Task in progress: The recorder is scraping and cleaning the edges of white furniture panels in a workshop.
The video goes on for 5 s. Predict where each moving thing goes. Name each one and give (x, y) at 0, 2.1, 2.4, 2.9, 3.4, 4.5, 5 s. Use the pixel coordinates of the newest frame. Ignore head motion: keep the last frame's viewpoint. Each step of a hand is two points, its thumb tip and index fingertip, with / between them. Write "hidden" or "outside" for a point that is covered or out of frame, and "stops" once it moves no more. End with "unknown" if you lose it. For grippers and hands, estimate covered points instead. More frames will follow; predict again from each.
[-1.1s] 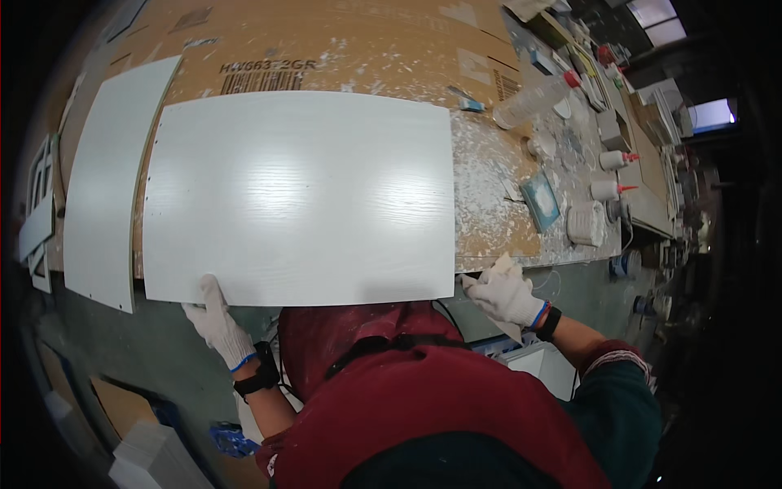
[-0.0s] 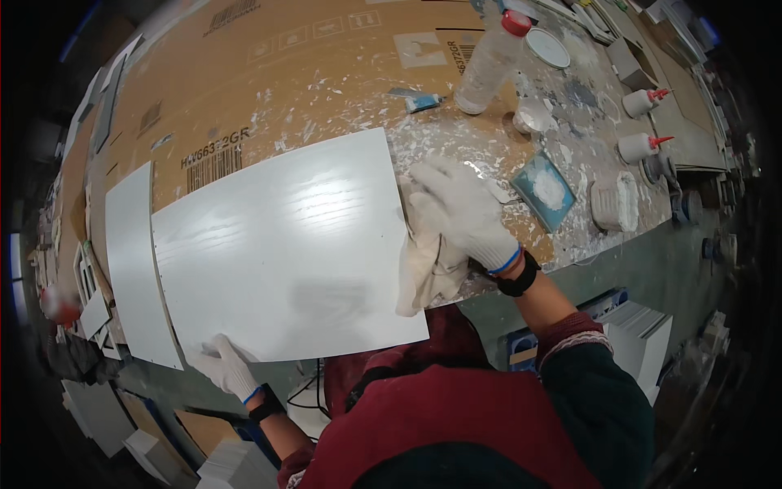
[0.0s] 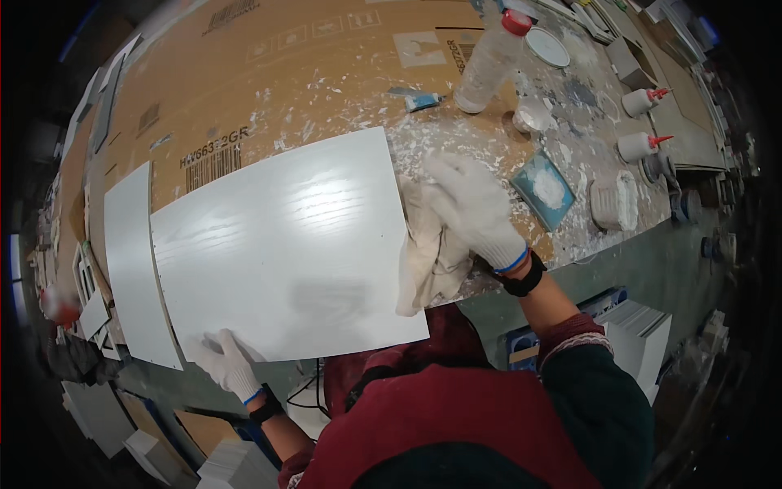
beige rag: (430, 257) (333, 202) stops
metal scraper blade: hidden (292, 162) (330, 142) (399, 112) (400, 118) (415, 125) (413, 112)
left hand: (219, 331)/(196, 334) (232, 230)/(214, 180) stops
right hand: (430, 196)/(436, 177) (316, 169)/(323, 164) (396, 155)/(407, 158) (387, 134)/(397, 133) (399, 125)/(410, 130) (408, 132)/(423, 141) (415, 125)/(426, 121)

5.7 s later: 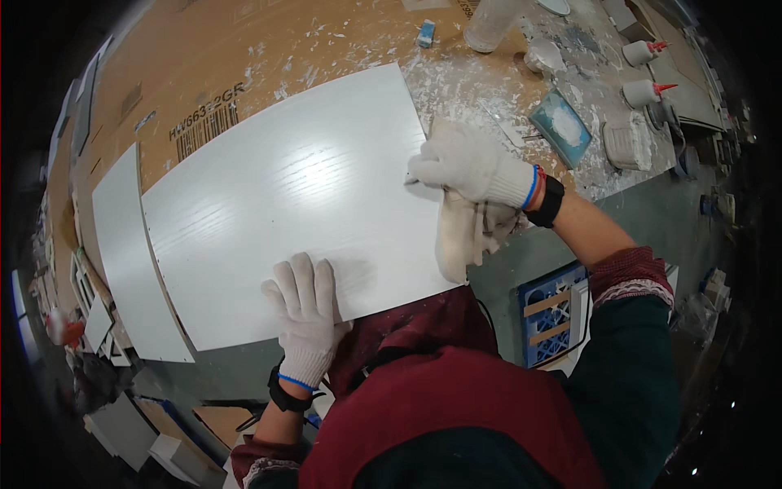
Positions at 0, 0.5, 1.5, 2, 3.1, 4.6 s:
white wood-grain panel: (288, 210) (288, 210) (288, 210) (288, 210) (258, 226) (282, 226)
metal scraper blade: (412, 181) hidden hidden hidden (207, 209) hidden
left hand: (339, 314)/(320, 263) (340, 303)/(314, 253) (352, 308)/(311, 257) (272, 377)/(276, 370) (230, 311)/(242, 295) (260, 330)/(271, 324)
right hand: (435, 183)/(427, 175) (478, 176)/(466, 166) (426, 286)/(400, 292) (242, 338)/(241, 342) (216, 213)/(220, 199) (158, 184)/(162, 180)

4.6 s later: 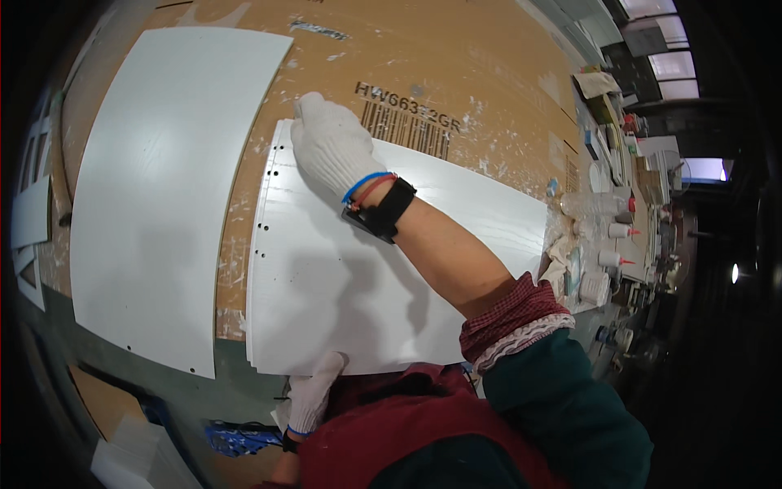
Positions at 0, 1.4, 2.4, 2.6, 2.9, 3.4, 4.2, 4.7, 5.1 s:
white wood-grain panel: (393, 259) (399, 255) (405, 270) (412, 273) (429, 278) (415, 280) (411, 282) (414, 289) (410, 290)
beige rag: (558, 263) (558, 263) (558, 263) (558, 263) (537, 247) (535, 179) (553, 207) stops
metal scraper blade: hidden (252, 205) (526, 215) (549, 250) (529, 269) (517, 173) (527, 175) stops
left hand: (341, 356)/(322, 348) (335, 355)/(321, 342) (381, 349)/(382, 342) (391, 361)/(388, 348) (446, 360)/(435, 350) (430, 385)/(413, 380) (424, 394)/(413, 381) (425, 399)/(404, 388) (425, 402)/(397, 396)
right hand: (311, 123)/(313, 122) (274, 215)/(275, 210) (536, 218)/(532, 213) (558, 261)/(553, 257) (535, 277)/(535, 278) (524, 179)/(517, 178) (553, 288)/(551, 279) (550, 291)/(546, 282) (559, 268)/(557, 254)

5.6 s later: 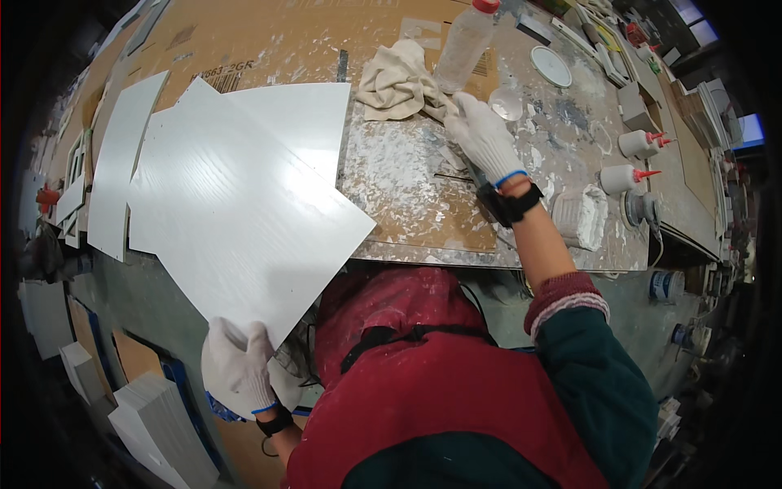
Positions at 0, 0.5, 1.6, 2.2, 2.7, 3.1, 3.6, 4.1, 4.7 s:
beige rag: (401, 83) (374, 21) hidden hidden hidden hidden hidden hidden (360, 13)
small blue sanding block: hidden hidden hidden (390, 212) (382, 214) (383, 214) (398, 212) (409, 232) (392, 151)
left hand: (254, 329)/(226, 322) (331, 292)/(291, 249) (315, 259)/(293, 237) (326, 259)/(294, 229) (329, 265)/(296, 229) (327, 264)/(295, 229) (327, 261)/(294, 230) (332, 279)/(303, 241) (235, 328)/(237, 320)
right hand: (446, 122)/(453, 109) (398, 19)/(404, 17) (389, 76)/(402, 68) (400, 208)/(392, 189) (386, 219)/(381, 205) (388, 220)/(383, 205) (399, 219)/(393, 201) (413, 237)/(406, 223) (401, 166)/(399, 137)

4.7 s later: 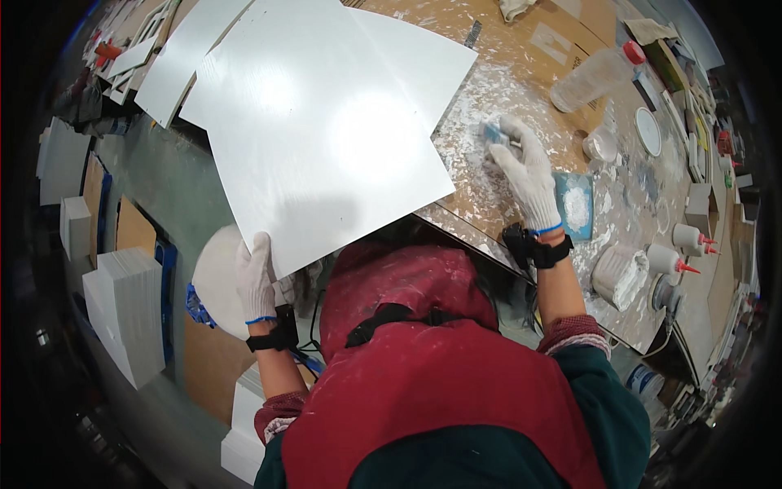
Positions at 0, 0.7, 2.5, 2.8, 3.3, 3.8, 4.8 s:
small blue sanding block: (494, 132) hidden (499, 128) (499, 126) (469, 182) (468, 186) (480, 120)
left hand: (259, 233)/(262, 226) (261, 231)/(269, 225) (265, 227)/(288, 228) (260, 227)/(279, 221) (260, 229)/(279, 222) (259, 229)/(279, 224) (268, 228)/(292, 225)
right hand: (495, 150)/(502, 123) (439, 118)/(424, 97) (496, 183)/(508, 165) (490, 124)/(506, 108) (479, 185)/(479, 164) (476, 193)/(476, 174) (474, 191)/(493, 154)

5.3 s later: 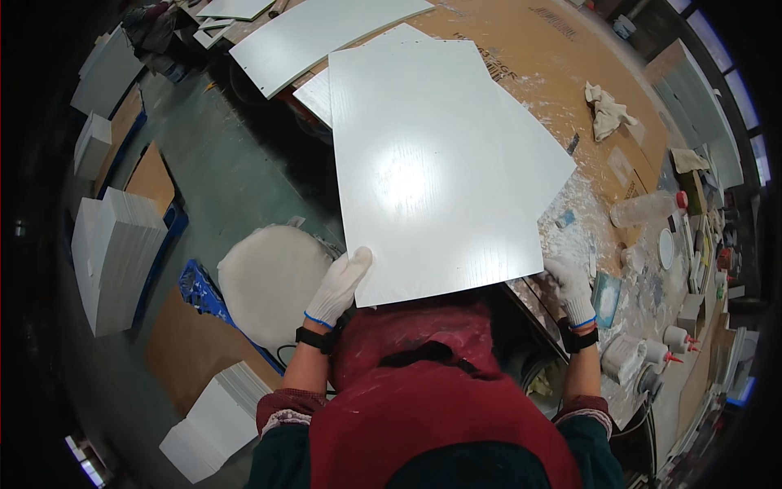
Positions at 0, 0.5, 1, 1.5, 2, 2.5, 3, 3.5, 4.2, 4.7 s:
white wood-grain panel: (430, 169) (431, 167) (427, 168) (414, 188) (406, 225) (412, 230) (531, 225) (452, 203) (428, 179) (427, 167)
left hand: (366, 250)/(378, 254) (363, 242)/(370, 242) (366, 225)/(374, 231) (366, 242)/(375, 239) (334, 268)/(345, 268) (335, 277)/(349, 273) (364, 268)/(367, 228) (366, 256)/(377, 263) (335, 233)/(342, 246) (338, 222)/(342, 231)
right hand: (550, 275)/(545, 268) (476, 307)/(482, 281) (428, 276)/(425, 252) (426, 288)/(426, 263) (401, 321)/(403, 300) (402, 325)/(404, 302) (500, 325)/(524, 292) (513, 297)/(500, 276) (457, 288)/(438, 293) (538, 299)/(523, 303)

